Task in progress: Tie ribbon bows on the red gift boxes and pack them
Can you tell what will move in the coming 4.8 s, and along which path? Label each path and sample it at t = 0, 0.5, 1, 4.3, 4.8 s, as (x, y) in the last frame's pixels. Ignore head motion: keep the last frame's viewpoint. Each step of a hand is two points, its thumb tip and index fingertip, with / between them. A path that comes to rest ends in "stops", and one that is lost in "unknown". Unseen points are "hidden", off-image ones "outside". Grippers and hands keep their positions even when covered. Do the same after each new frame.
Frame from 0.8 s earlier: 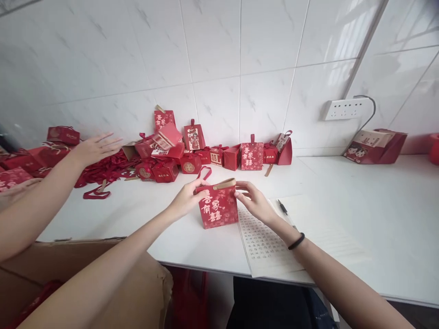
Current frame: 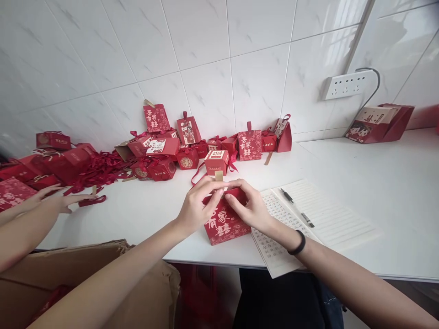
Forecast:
black and clear pen: (297, 207) (297, 207) (297, 207) hidden (305, 201)
left hand: (220, 192)/(228, 189) (218, 196)/(229, 179) (218, 195)/(227, 178) unknown

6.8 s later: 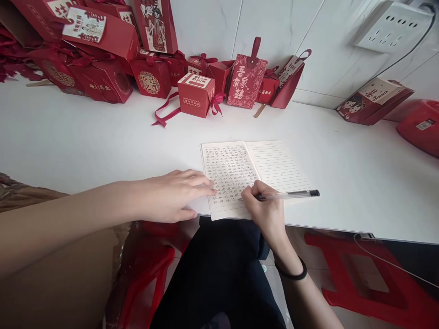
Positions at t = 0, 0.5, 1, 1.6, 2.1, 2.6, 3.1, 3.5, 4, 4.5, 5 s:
black and clear pen: (285, 195) (284, 197) (322, 215) (308, 169) stops
red gift box with ribbon bow and cord handle: (106, 81) (106, 81) (106, 81) (106, 81) (98, 83) (83, 89) (123, 115) (204, 160) (191, 165) (192, 172) (199, 176)
left hand: (195, 212)/(215, 196) (195, 212)/(215, 195) (193, 221)/(217, 199) (123, 106)/(105, 85) (107, 80)/(50, 61) (86, 78)/(21, 41) (106, 123)/(59, 44) (174, 178)/(200, 116) (178, 143)/(176, 105) (173, 159)/(179, 151) (195, 166)/(190, 156)
right hand: (247, 189)/(262, 202) (248, 190)/(263, 203) (265, 175)/(270, 184) (257, 139)/(252, 136) (255, 139)/(249, 143) (258, 139)/(250, 144) (259, 144)/(253, 149) (239, 126)/(229, 137) (222, 153)/(220, 162) (219, 157)/(218, 151) (225, 155)/(234, 176)

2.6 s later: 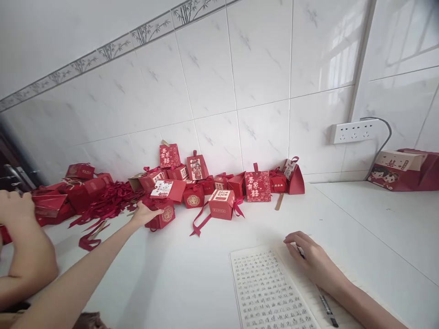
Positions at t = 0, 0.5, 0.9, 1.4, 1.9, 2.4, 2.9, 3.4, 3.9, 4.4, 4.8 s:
red gift box with ribbon bow and cord handle: (160, 214) (181, 237) (238, 276) (228, 279) (229, 293) (237, 299) (239, 307) (240, 312) (243, 307) stops
left hand: (164, 209)/(144, 199) (171, 255)/(161, 211) (211, 310)/(227, 239) (214, 262)/(212, 224) (210, 285)/(215, 273) (228, 294)/(224, 279) (228, 294)/(230, 285) (227, 294)/(237, 294) (227, 294)/(239, 296) (227, 287)/(231, 259) (221, 272)/(208, 285)
right hand: (290, 242)/(285, 246) (294, 248)/(291, 252) (260, 243)/(256, 248) (250, 276)/(253, 283) (249, 280)/(248, 267) (252, 281)/(272, 306) (260, 316)/(284, 326) outside (262, 284)/(279, 308) (248, 288)/(267, 302) (249, 285)/(268, 305)

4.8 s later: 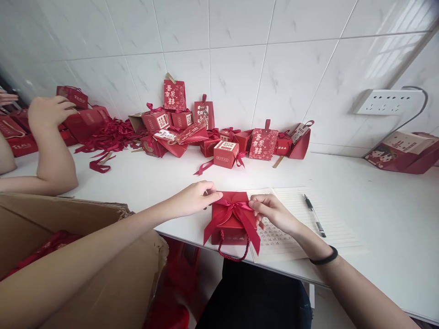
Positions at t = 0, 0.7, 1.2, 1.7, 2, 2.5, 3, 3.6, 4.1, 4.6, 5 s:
red gift box with ribbon bow and cord handle: (231, 219) (236, 213) (238, 212) (236, 211) (237, 212) (235, 208) (235, 208) (234, 209) (233, 209) (231, 212) (230, 212)
left hand: (223, 194)/(211, 201) (224, 194)/(210, 203) (224, 194)/(213, 201) (234, 207)/(228, 203) (230, 198)/(227, 204) (228, 200)/(217, 213) (221, 215)/(207, 221) (204, 206)/(199, 209) (234, 199)/(235, 197) (229, 198)/(233, 200) (229, 197)/(232, 198)
right hand: (246, 202)/(255, 217) (252, 201)/(260, 214) (256, 193)/(263, 205) (250, 217)/(249, 179) (250, 214)/(245, 196) (240, 215)/(246, 199) (240, 216)/(244, 198) (240, 216)/(243, 199) (240, 218)/(244, 199) (245, 220)/(242, 209) (243, 216)/(243, 218)

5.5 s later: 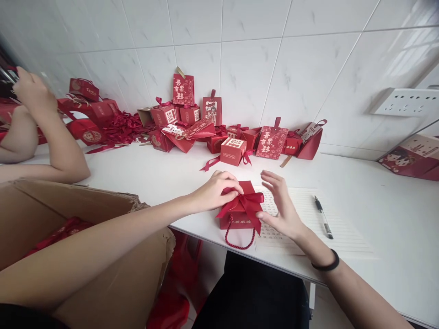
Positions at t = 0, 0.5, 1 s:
red gift box with ribbon bow and cord handle: (239, 207) (242, 197) (254, 195)
left hand: (237, 194)/(242, 197) (231, 183)/(225, 177) (238, 194)/(241, 198)
right hand: (254, 216)/(258, 183) (243, 215)/(257, 179) (248, 212)/(276, 182)

